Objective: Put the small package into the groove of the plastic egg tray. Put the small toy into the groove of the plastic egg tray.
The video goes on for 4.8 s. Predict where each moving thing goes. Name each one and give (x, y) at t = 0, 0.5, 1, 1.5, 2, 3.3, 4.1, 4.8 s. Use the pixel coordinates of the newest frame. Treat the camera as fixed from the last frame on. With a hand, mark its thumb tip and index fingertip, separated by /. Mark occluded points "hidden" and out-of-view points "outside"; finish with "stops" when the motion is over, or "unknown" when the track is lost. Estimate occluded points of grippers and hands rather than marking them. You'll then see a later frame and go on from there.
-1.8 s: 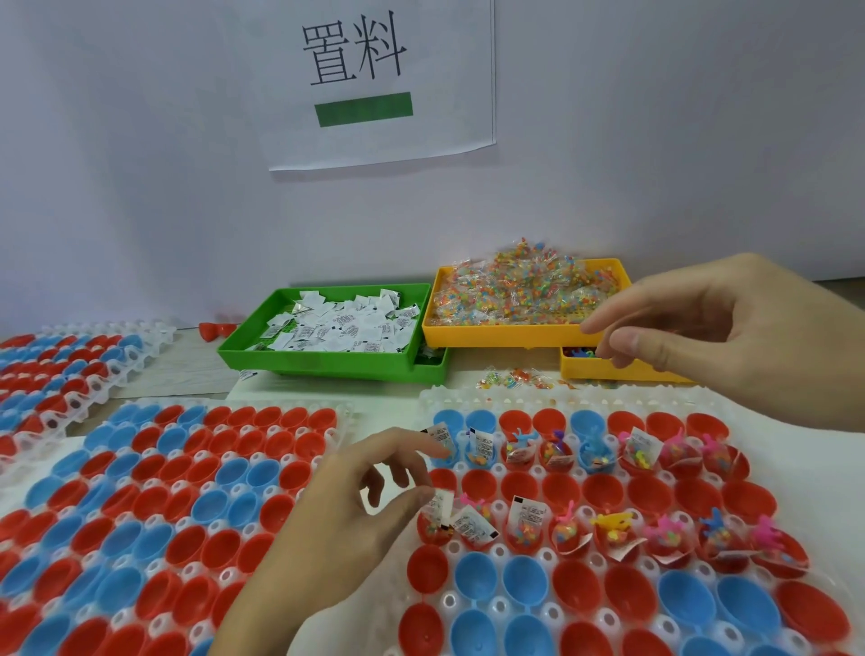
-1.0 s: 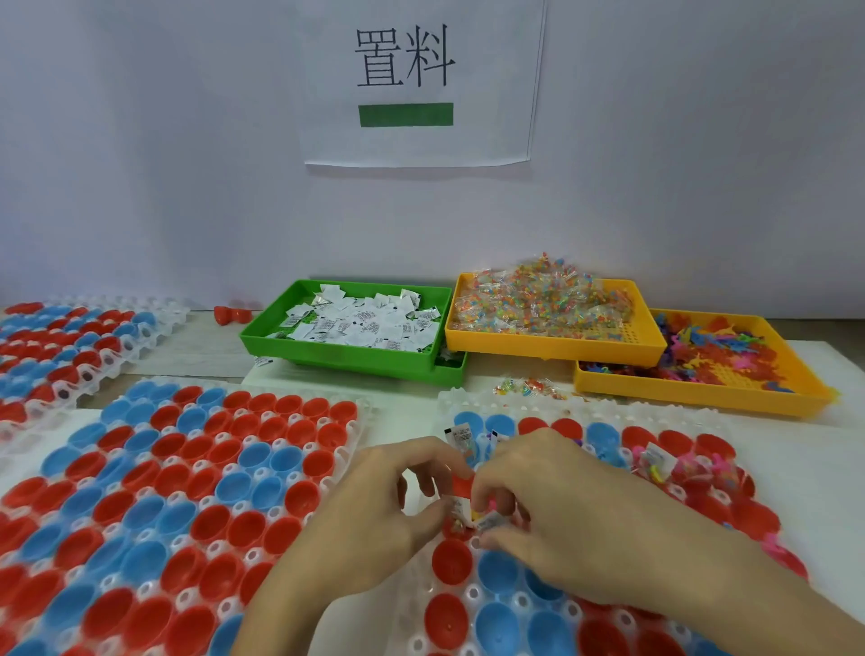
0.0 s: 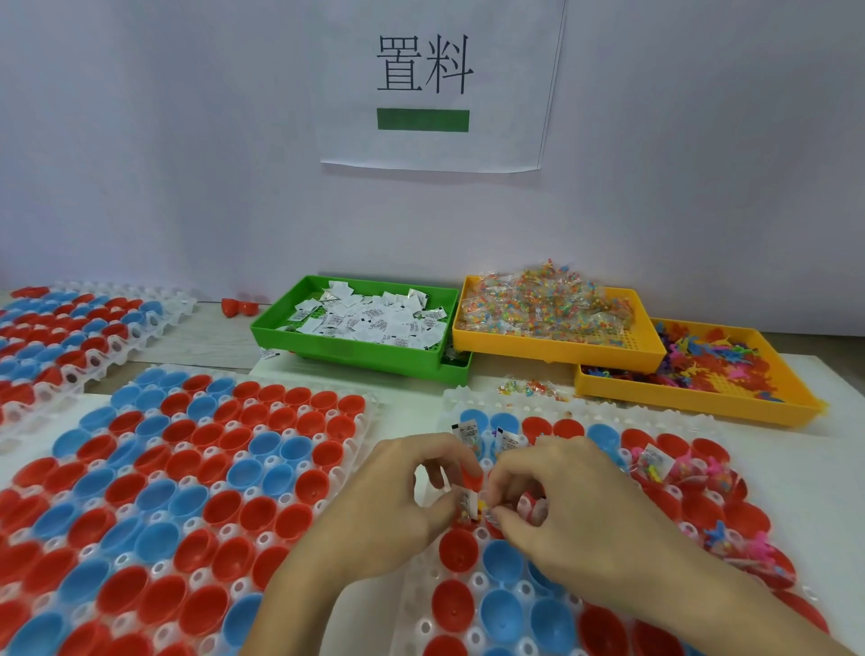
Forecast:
left hand: (459, 492)/(488, 481) (456, 486)/(485, 475) (457, 483)/(485, 474) (457, 481)/(487, 476) (457, 465)/(483, 467) (411, 429)/(440, 424) (425, 431)/(452, 422) (428, 426)/(454, 420)
right hand: (489, 506)/(487, 512) (472, 518)/(473, 508) (489, 520)/(485, 536) (494, 510)/(494, 523) (487, 509)/(481, 495) (721, 349)/(715, 339) (718, 347)/(714, 350) (708, 339)/(711, 372)

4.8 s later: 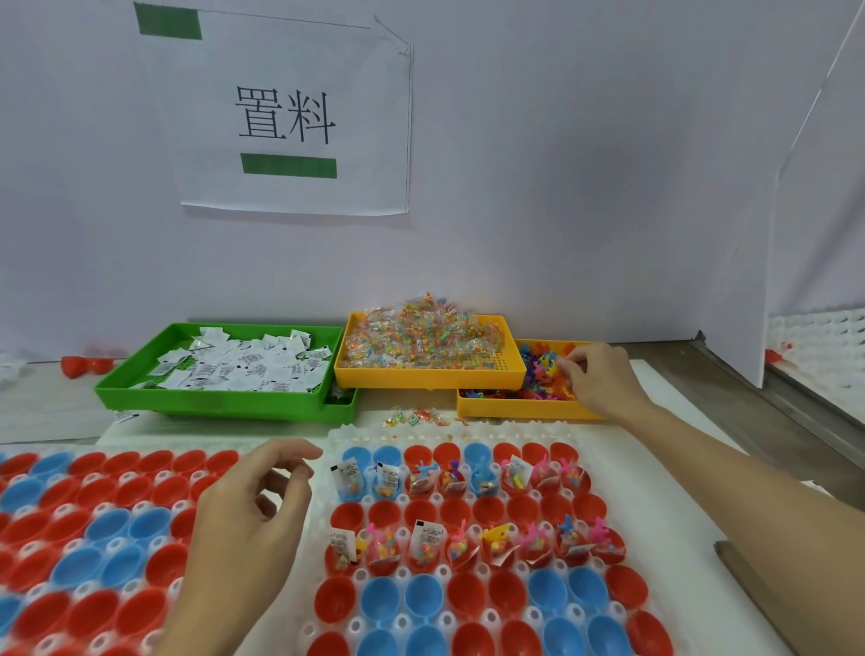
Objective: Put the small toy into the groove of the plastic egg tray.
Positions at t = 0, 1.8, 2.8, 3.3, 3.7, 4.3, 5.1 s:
small yellow animal toy: (549, 361) (642, 585) (646, 624) stops
left hand: (303, 472)/(326, 462) (647, 553)/(669, 562) (565, 391)/(567, 400) (403, 348)/(406, 341) (417, 319)/(427, 316) (575, 455)/(589, 465) (525, 517)/(528, 513)
right hand: (560, 355)/(565, 382) (625, 413)/(611, 419) (602, 421)/(585, 425) (597, 422)/(579, 424) (598, 425)/(582, 424) (564, 460)/(558, 456) (588, 502)/(587, 505)

